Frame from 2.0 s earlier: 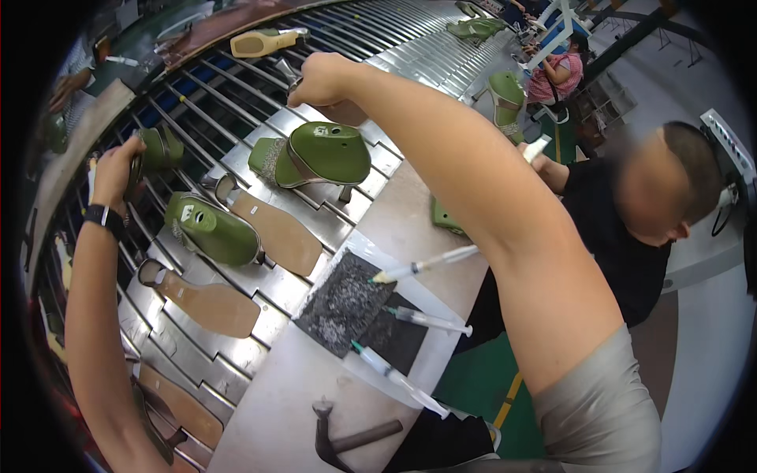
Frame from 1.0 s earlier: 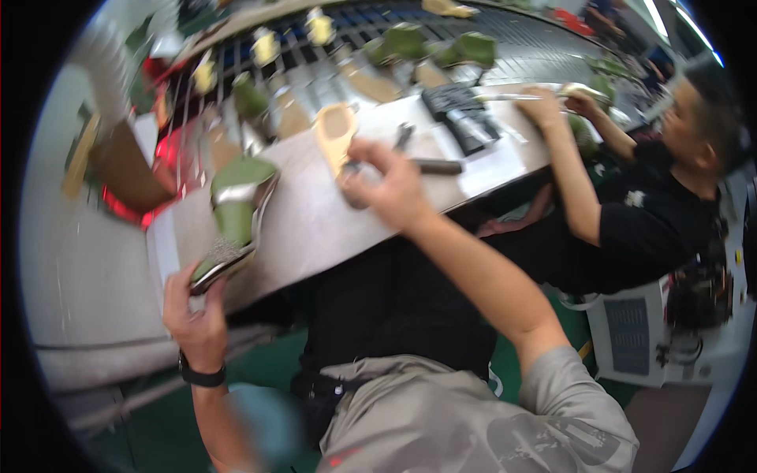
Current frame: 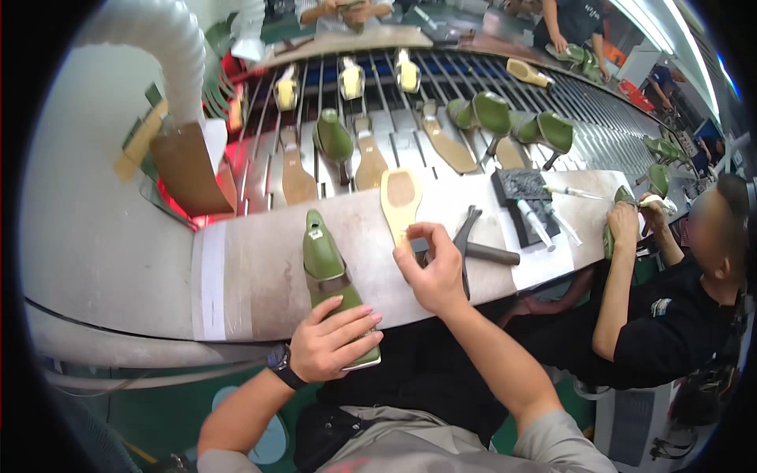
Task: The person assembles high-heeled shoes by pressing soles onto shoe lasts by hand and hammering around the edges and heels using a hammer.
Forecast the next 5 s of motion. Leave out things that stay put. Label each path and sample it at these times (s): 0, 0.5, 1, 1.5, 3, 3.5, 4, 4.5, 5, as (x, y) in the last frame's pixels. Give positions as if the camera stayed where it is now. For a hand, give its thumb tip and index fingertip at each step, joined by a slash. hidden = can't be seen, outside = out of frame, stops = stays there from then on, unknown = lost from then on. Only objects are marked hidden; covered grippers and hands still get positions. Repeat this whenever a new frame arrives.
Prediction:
high-heeled shoe on green last: (332, 284) (331, 283) (316, 265) (363, 273) (340, 318) (379, 284) (379, 304) (333, 334) (322, 330)
tan shoe sole: (403, 216) (424, 271) (430, 308) (387, 335) (395, 340) (432, 279) (431, 287) (364, 373) (311, 370)
left hand: (357, 348)/(377, 331) (353, 349)/(381, 329) (303, 209)/(317, 169) (357, 285)/(379, 215) (377, 350)/(414, 244) (374, 191)/(427, 171) (391, 264)/(417, 181) (301, 372)/(338, 297) (274, 311)/(275, 303)
right hand: (398, 248)/(414, 230) (443, 322)/(442, 307) (428, 322)/(416, 318) (383, 358)/(365, 363) (408, 361)/(381, 360) (452, 255)/(408, 273) (447, 274)/(412, 289) (383, 385)/(397, 383) (340, 391)/(356, 388)

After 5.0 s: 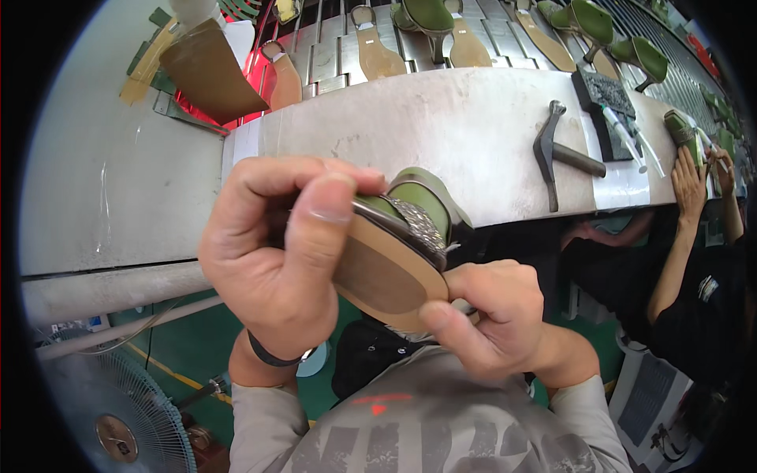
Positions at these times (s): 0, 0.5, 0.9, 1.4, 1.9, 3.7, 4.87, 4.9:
high-heeled shoe on green last: (414, 219) (427, 178) (433, 161) (416, 169) (491, 189) (451, 162) (455, 188) (457, 189)
tan shoe sole: (388, 278) (415, 169) (475, 135) (452, 139) (481, 144) (456, 202) (489, 183) (491, 183)
left hand: (346, 189)/(342, 183) outside/(406, 1) outside (427, 3)/outside (356, 128)/(405, 123) (415, 99)/(475, 134) (487, 86)/(487, 98) (489, 87)/(487, 99)
right hand: (417, 305)/(436, 300) (457, 156)/(462, 192) (501, 140)/(466, 164) (459, 150)/(450, 164) (600, 181)/(572, 159) (480, 189)/(439, 192) (498, 120)/(498, 140) (502, 122)/(497, 136)

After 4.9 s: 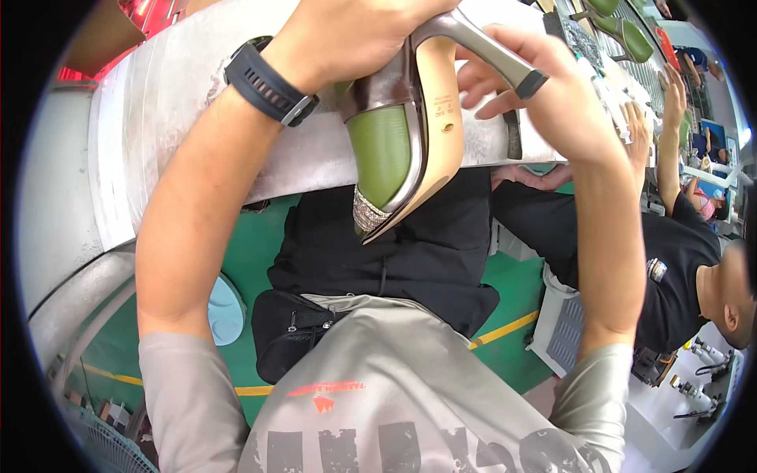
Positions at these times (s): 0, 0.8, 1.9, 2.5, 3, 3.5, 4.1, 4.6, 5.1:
high-heeled shoe on green last: (388, 124) (386, 128) (329, 107) (327, 118) (362, 85) (372, 68) (388, 67) (412, 62) (419, 55)
tan shoe sole: (441, 118) (446, 128) (382, 100) (375, 105) (411, 77) (398, 75) (386, 138) (429, 92) (422, 98)
cobbler's hammer: (513, 132) (513, 132) (513, 132) (513, 132) (513, 132) (513, 132) (507, 109) (504, 98) (496, 171)
left hand: outside/(450, 5) outside/(465, 5) (346, 160)/(312, 60) (357, 157)/(328, 69) (358, 143)/(348, 52) (361, 134)/(369, 39) (390, 149)/(390, 61) (407, 104)/(411, 19) (395, 109)/(415, 21)
right hand: (476, 35)/(454, 56) (427, 89)/(416, 75) (379, 115)/(367, 36) (366, 132)/(360, 41) (400, 98)/(406, 22) (394, 91)/(398, 10) (447, 95)/(432, 63) (534, 119)/(514, 71) (448, 144)/(476, 92)

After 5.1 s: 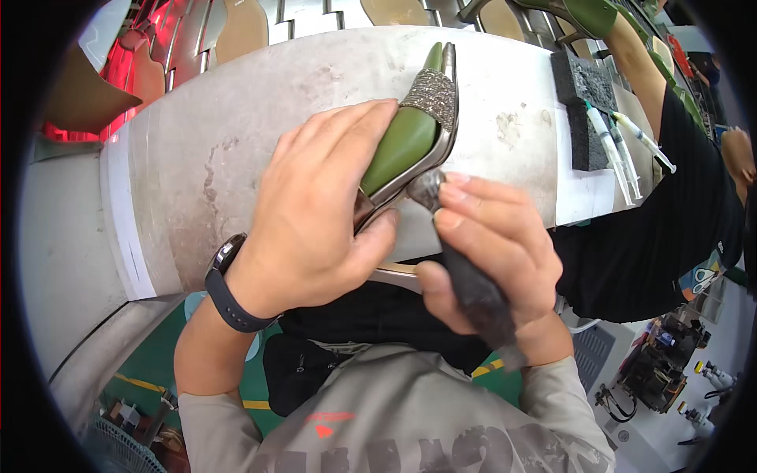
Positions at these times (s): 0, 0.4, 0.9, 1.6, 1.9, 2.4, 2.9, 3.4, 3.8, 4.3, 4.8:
high-heeled shoe on green last: (400, 148) (404, 154) (390, 167) (412, 143) (407, 154) (420, 154) (383, 167) (372, 145) (390, 165) (403, 156) (373, 141)
tan shoe sole: (402, 199) (409, 191) (404, 207) (422, 184) (441, 150) (447, 136) (417, 170) (424, 119) (408, 190) (409, 162) (409, 140)
cobbler's hammer: (471, 278) (442, 293) (436, 283) (570, 201) (605, 133) (572, 54) (553, 171) (559, 152) (565, 73) (430, 295) (468, 334)
left hand: (378, 206)/(393, 108) (376, 238)/(408, 103) (366, 257)/(382, 115) (421, 197)/(424, 64) (412, 189)/(425, 58) (405, 190)/(433, 52) (409, 129)/(402, 73) (400, 147)/(384, 86) (377, 103)/(393, 90) (389, 103)/(393, 81) (366, 100)/(369, 100)
right hand: (424, 254)/(448, 211) (389, 295)/(386, 251) (406, 281)/(418, 230) (515, 180)/(499, 155) (591, 120)/(551, 89) (519, 83)/(494, 64) (513, 149)/(482, 132) (500, 181)/(486, 139) (509, 103)/(485, 80) (391, 270)/(413, 223) (385, 260)/(401, 235)

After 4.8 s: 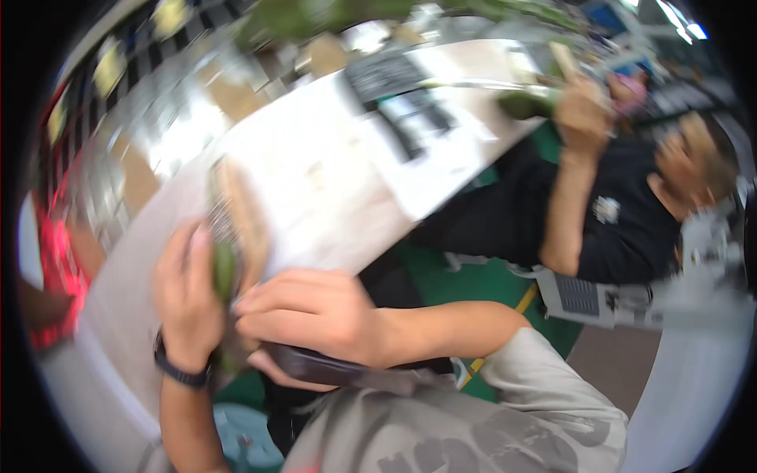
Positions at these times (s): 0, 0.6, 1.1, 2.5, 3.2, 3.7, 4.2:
high-heeled shoe on green last: (225, 254) (258, 269) (245, 260) (205, 331) (211, 324) (215, 321) (218, 322)
tan shoe sole: (248, 236) (277, 250) (268, 250) (246, 315) (271, 321) (250, 301) (239, 297)
cobbler's hammer: (325, 367) (374, 240) (322, 128) (393, 358) (368, 348) (345, 351) (316, 338)
left hand: (200, 232)/(208, 224) (287, 274)/(224, 193) (281, 275)/(234, 194) (314, 342)/(237, 352) (302, 336)/(264, 340) (281, 333)/(267, 337) (282, 333)/(268, 336)
right hand: (261, 340)/(251, 322) (327, 255)/(317, 229) (273, 141)/(270, 143) (374, 374)/(358, 348) (356, 361)/(338, 327) (339, 364)/(319, 338) (296, 361)/(303, 307)

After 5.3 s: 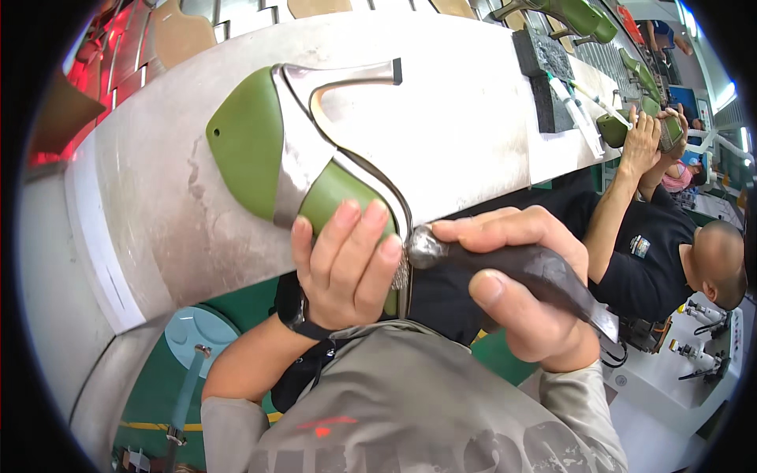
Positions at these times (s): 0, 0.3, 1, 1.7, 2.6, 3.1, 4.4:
high-heeled shoe on green last: (319, 177) (316, 183) (323, 195) (334, 184) (329, 173) (324, 181) outside
tan shoe sole: (361, 163) (359, 164) (361, 176) (364, 148) (376, 171) (366, 169) hidden
cobbler's hammer: (515, 263) (525, 214) (480, 127) (440, 50) (425, 34) (515, 98) (610, 169)
left hand: (386, 246)/(390, 235) (397, 268)/(403, 248) (411, 281)/(411, 262) (424, 271)/(427, 256) (321, 188)/(313, 72) (319, 195)/(304, 72) unknown
right hand: (471, 282)/(470, 237) (479, 249)/(468, 212) (429, 185)/(421, 164) (391, 126)/(381, 105) (423, 2)/(400, 40) (520, 44)/(468, 66) (374, 117)/outside

